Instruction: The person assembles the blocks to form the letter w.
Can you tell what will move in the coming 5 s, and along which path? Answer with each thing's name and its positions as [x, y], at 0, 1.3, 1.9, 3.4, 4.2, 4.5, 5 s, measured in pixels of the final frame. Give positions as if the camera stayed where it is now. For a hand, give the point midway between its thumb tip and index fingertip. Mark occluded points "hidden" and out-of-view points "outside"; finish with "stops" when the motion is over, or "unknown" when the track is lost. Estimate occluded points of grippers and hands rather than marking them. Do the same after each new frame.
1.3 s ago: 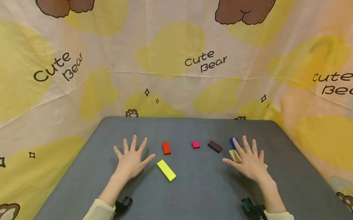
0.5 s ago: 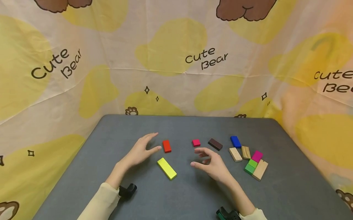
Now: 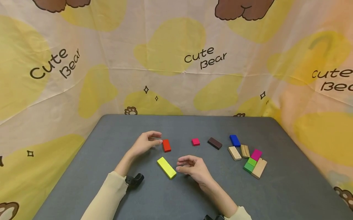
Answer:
red rectangular block: [167, 145] [166, 145] [167, 146] [162, 150] stops
long yellow block: [167, 167] [167, 168] [173, 171] [173, 171] [167, 168] stops
left hand: [159, 139] [162, 142] [161, 142] [158, 146] [156, 148] stops
right hand: [176, 165] [172, 171] [178, 176] [175, 178] [171, 176] stops

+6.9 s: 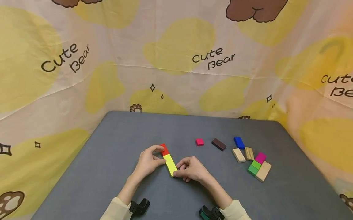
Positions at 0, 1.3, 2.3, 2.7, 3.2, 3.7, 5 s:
small pink square block: [200, 142] [200, 142] [200, 142] [199, 143] [199, 144] [199, 144] [184, 176]
right hand: [173, 173] [173, 172] [197, 140] [196, 144] [196, 145] [197, 143] [183, 174]

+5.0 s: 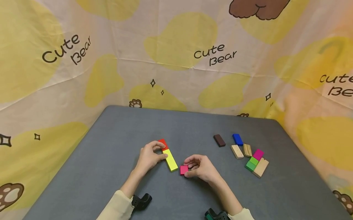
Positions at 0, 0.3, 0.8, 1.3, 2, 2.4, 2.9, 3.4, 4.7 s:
dark brown block: [220, 141] [220, 141] [220, 141] [220, 141] [220, 141] [220, 141] [220, 141] [220, 141] [212, 140]
right hand: [182, 169] [181, 171] [180, 171] [180, 171] [180, 171] [184, 165] [219, 151] [227, 139] [209, 139]

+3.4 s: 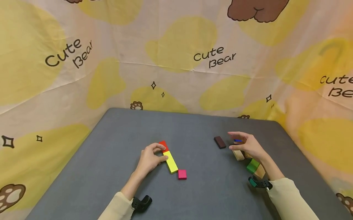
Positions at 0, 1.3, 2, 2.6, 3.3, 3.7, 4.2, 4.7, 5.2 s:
dark brown block: [220, 142] [212, 141] [211, 142] [211, 141] [209, 145] [202, 156] [195, 160] [192, 162] [191, 163]
right hand: [228, 141] [209, 140] [210, 141] [210, 140] [208, 144] [200, 156] [195, 160] [191, 162] [190, 163]

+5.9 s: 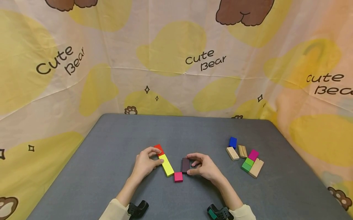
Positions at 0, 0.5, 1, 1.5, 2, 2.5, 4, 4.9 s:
right hand: [185, 165] [185, 166] [185, 165] [185, 165] [202, 157] [230, 151] [229, 156] [229, 157]

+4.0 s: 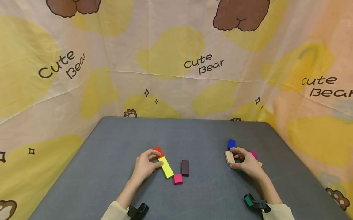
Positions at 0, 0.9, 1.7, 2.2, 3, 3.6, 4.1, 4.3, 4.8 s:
pale wooden block: [229, 158] [230, 158] [229, 158] [230, 156] [217, 160] [199, 159] [194, 155] [192, 154] [191, 154]
right hand: [228, 158] [228, 158] [228, 157] [228, 156] [215, 160] [197, 160] [194, 155] [191, 153] [190, 153]

